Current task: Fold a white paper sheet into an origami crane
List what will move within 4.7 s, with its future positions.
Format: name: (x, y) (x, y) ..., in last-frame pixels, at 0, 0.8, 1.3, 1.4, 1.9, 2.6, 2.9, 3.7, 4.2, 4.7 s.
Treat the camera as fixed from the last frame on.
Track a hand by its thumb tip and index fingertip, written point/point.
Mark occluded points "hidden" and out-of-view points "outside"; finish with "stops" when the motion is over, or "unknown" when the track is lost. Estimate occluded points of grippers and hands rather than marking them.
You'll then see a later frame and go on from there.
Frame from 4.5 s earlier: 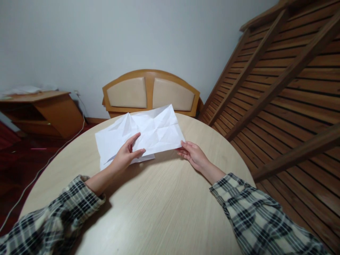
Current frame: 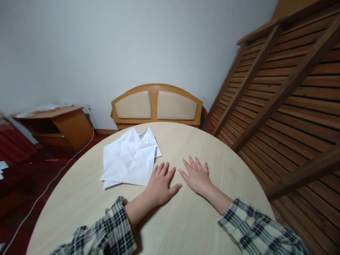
creased white paper sheet: (130, 161) (130, 161) (130, 161) (130, 161) (130, 161) (130, 161) (127, 161) (150, 162) (160, 162) (164, 163)

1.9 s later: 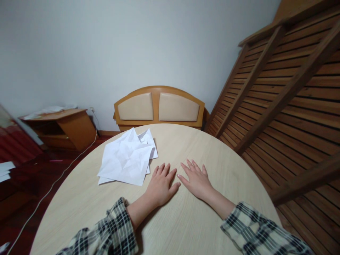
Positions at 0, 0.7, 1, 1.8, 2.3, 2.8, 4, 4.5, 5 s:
creased white paper sheet: (126, 161) (126, 161) (127, 162) (145, 162) (158, 163) (162, 164) (162, 164) (161, 171) (161, 173)
left hand: (180, 183)/(177, 170) (129, 155)/(126, 149) (114, 155)/(107, 162) (131, 150)/(131, 149) (143, 160)/(141, 162) (148, 164)/(149, 161) (148, 163)/(149, 162) (148, 164)/(147, 162) (145, 160)/(146, 156)

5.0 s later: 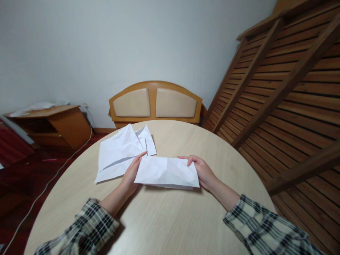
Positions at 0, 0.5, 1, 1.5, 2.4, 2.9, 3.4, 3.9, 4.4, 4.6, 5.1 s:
creased white paper sheet: (167, 171) (170, 159) (159, 171) (163, 176) (169, 176) (169, 172) (168, 177) (169, 178) (171, 185) (172, 186) (169, 193)
left hand: (146, 157)/(147, 153) (148, 159)/(157, 161) (157, 166)/(158, 165) (163, 175)/(163, 168) (166, 177)/(167, 179) (163, 171)/(166, 172) (166, 176)/(167, 176) (166, 174)/(164, 180) (168, 180)/(166, 186) (167, 181)/(167, 186) (168, 177)/(166, 184)
right hand: (186, 166)/(189, 166) (190, 162)/(190, 160) (182, 179)/(173, 178) (177, 165)/(177, 169) (177, 167)/(184, 175) (178, 167)/(182, 175) (175, 175)/(173, 178) (174, 176)/(174, 180) (177, 169)/(174, 171) stops

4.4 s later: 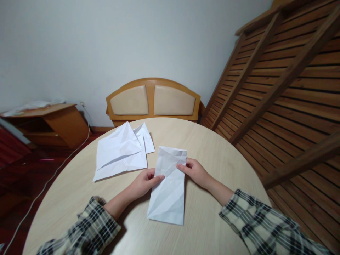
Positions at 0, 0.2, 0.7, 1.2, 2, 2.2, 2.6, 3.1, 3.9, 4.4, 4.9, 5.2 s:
creased white paper sheet: (169, 182) (170, 183) (167, 189) (167, 189) (172, 208) (173, 208) (172, 182) (165, 167) (166, 179) (165, 158) (161, 154) (163, 156)
left hand: (166, 177)/(165, 182) (166, 178)/(165, 182) (166, 174)/(164, 181) (165, 176)/(163, 182) (164, 170)/(160, 179) (163, 170)/(160, 179) (166, 178)/(166, 181) (160, 166)/(160, 171) (163, 178)/(165, 173) (151, 164)/(148, 166) (136, 153)/(134, 146) (153, 166)/(157, 154)
right hand: (175, 165)/(173, 168) (175, 166)/(173, 169) (175, 167)/(172, 170) (175, 163)/(176, 168) (173, 170)/(173, 173) (175, 164)/(178, 173) (186, 151)/(184, 159) (174, 165)/(177, 172) (178, 160)/(178, 165) (182, 154)/(183, 158) (179, 155)/(181, 159) (178, 157)/(181, 159)

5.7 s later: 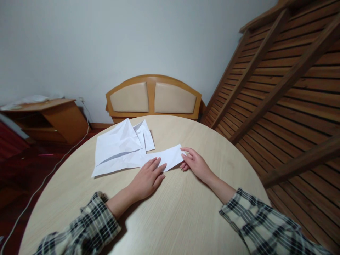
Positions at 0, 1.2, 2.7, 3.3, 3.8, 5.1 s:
creased white paper sheet: (164, 159) (169, 164) (165, 163) stops
left hand: (163, 176)/(166, 166) (163, 178)/(169, 171) (163, 179)/(166, 177) (162, 178)/(167, 178) (162, 179)/(174, 170) (163, 178)/(172, 172)
right hand: (181, 155)/(179, 151) (189, 161)/(182, 160) (183, 157)/(186, 156) (180, 161)/(183, 156) (179, 161)/(181, 157) (179, 161)/(178, 160)

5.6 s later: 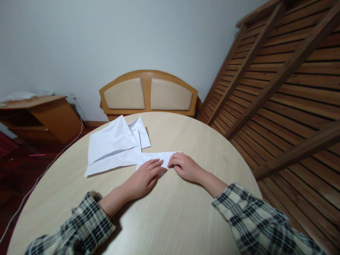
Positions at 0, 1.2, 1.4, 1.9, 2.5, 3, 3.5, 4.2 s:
left hand: (157, 176)/(166, 171) (157, 175)/(161, 176) (157, 175)/(161, 177) (156, 175)/(161, 178) (157, 175)/(161, 177) (158, 177)/(162, 176) (161, 178)/(160, 171) (153, 168)/(156, 169)
right hand: (176, 165)/(168, 170) (180, 160)/(173, 164) (181, 159)/(174, 162) (186, 155)/(179, 157) (190, 151)/(185, 151) (181, 154)/(184, 157) (178, 157)/(182, 160) (179, 151)/(181, 157)

